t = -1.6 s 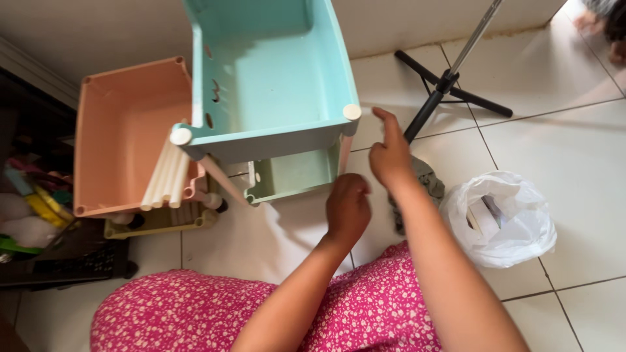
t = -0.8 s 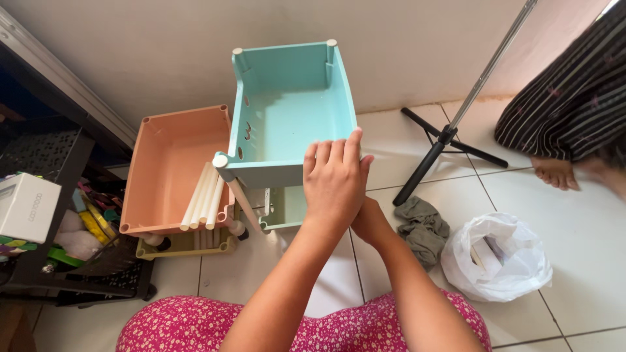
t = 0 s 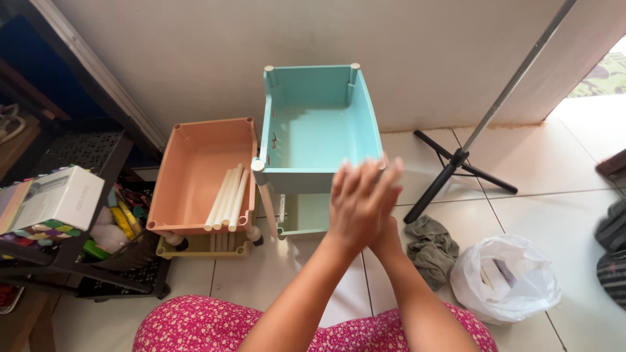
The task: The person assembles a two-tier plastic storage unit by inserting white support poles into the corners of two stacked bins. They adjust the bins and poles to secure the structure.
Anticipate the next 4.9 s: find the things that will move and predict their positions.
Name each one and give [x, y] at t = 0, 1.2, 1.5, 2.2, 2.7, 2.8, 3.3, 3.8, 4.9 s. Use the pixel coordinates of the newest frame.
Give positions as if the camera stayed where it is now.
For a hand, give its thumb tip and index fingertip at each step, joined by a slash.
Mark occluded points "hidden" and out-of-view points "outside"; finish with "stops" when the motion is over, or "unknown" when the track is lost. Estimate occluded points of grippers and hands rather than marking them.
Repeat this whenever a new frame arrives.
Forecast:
teal plastic bin: [318, 125] [327, 128] [328, 124] [328, 125] [329, 125] [330, 125] [335, 127] [329, 127] [330, 128]
pale green plastic bin: [305, 210] [319, 210] [321, 209] stops
left hand: [390, 192]/[388, 169] [308, 244]/[313, 237] [301, 250]/[302, 229] [301, 250]/[303, 231] [287, 239]/[273, 226] [287, 238]/[275, 224] [282, 234]/[277, 225] [285, 235]/[276, 221] [355, 230]/[354, 231]
right hand: [357, 216]/[363, 203] [367, 205]/[365, 203] [364, 214]/[365, 208] [364, 220]/[364, 216] [364, 227]/[365, 214] [364, 226]/[365, 215] [367, 227]/[365, 219] [366, 225]/[366, 215] [368, 195]/[365, 212]

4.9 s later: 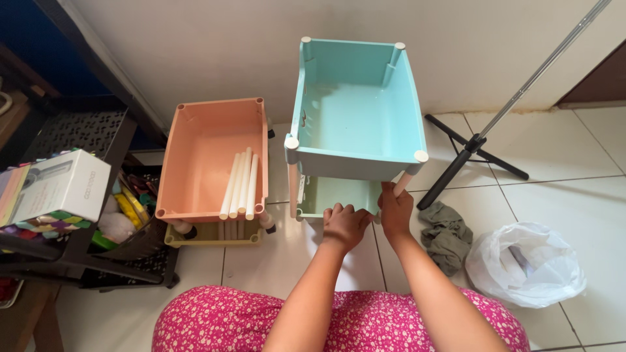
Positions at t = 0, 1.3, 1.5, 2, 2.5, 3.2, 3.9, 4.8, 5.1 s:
pale green plastic bin: [340, 194] [339, 199] [339, 199] [339, 199] [339, 199] [336, 201] [334, 207] [266, 307] [266, 307]
white support pole: [400, 186] [390, 187] [390, 187] [390, 187] [390, 187] [394, 191] [395, 195] [395, 195] [386, 218]
left hand: [369, 216]/[367, 216] [448, 226]/[429, 227] [485, 235]/[486, 221] [476, 236]/[491, 210] [382, 234]/[389, 227] [341, 228]/[335, 211] [340, 234]/[338, 211] [306, 197]/[285, 190] [299, 174]/[286, 168]
right hand: [386, 181]/[382, 198] [469, 242]/[491, 218] [500, 243]/[523, 218] [484, 245]/[518, 212] [402, 223]/[419, 190] [377, 211]/[379, 200] [380, 212]/[381, 204] [382, 213]/[387, 201] [380, 209]/[405, 186]

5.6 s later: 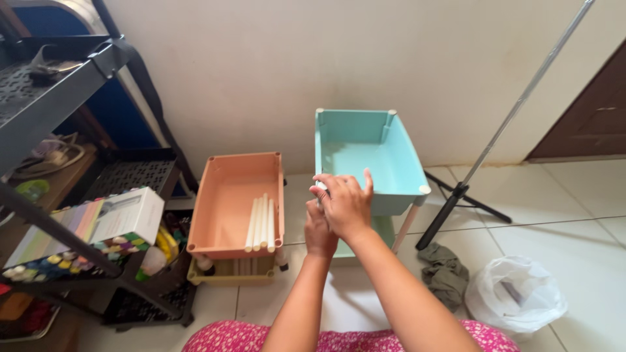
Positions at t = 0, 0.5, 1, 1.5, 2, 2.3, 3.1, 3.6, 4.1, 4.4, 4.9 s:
white support pole: [320, 205] [320, 212] [321, 211] [321, 213] [323, 213] [324, 214] [325, 214] [325, 214] [328, 207] [333, 210] [335, 205]
left hand: [335, 207]/[321, 202] [327, 215]/[318, 208] [326, 214]/[328, 216] [333, 223]/[320, 218] [331, 221]/[328, 225] [333, 219]/[326, 225] [331, 217]/[330, 223] [334, 215]/[332, 231] [332, 212]/[332, 223] [345, 216]/[339, 229] [336, 211]/[331, 214]
right hand: [316, 190]/[318, 178] [314, 190]/[318, 180] [316, 189]/[319, 181] [315, 189]/[319, 180] [315, 190]/[320, 181] [315, 191]/[320, 180] [316, 194]/[320, 180] [315, 196]/[318, 182] [318, 184]/[320, 174] [323, 184]/[323, 174] [331, 176]/[332, 166]

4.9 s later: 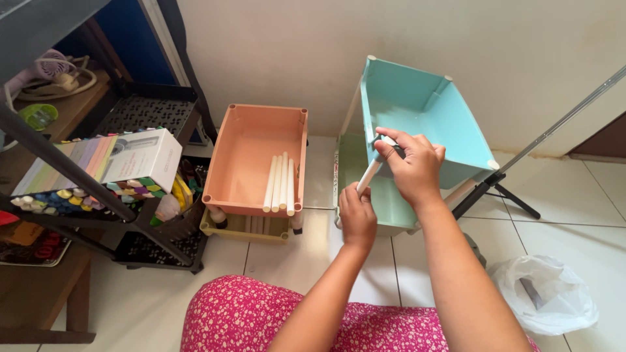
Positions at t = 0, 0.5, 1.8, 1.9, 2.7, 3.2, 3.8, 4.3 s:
teal plastic bin: [423, 120] [413, 118] [424, 119] [419, 121] [420, 120] [419, 121] [402, 123] [406, 127]
white support pole: [367, 179] [368, 187] [373, 184] [374, 188] [371, 185] [369, 183] [351, 194] [359, 202]
left hand: [368, 186]/[361, 189] [378, 198]/[373, 205] [375, 194]/[368, 192] [382, 191]/[370, 196] [377, 193]/[367, 183] [374, 185]/[368, 186] [364, 198]/[364, 200] [357, 211]/[352, 190]
right hand: [374, 147]/[376, 135] [377, 151]/[376, 138] [384, 156]/[386, 142] [384, 158]/[385, 144] [382, 159]/[384, 144] [377, 160]/[379, 145] [351, 178]/[354, 162] [384, 203]/[405, 197]

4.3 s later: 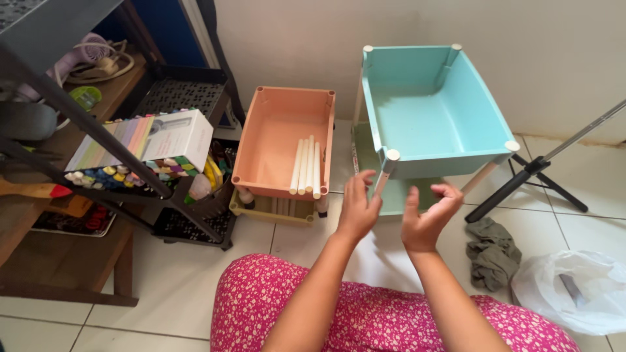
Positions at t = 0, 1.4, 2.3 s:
teal plastic bin: [430, 110] [456, 132] [436, 105]
pale green plastic bin: [396, 189] [419, 206] [404, 193]
left hand: [377, 197]/[372, 175] [366, 204]/[359, 206] [391, 185]/[382, 183]
right hand: [405, 188]/[428, 182] [360, 197]/[359, 192] [379, 160]/[395, 153]

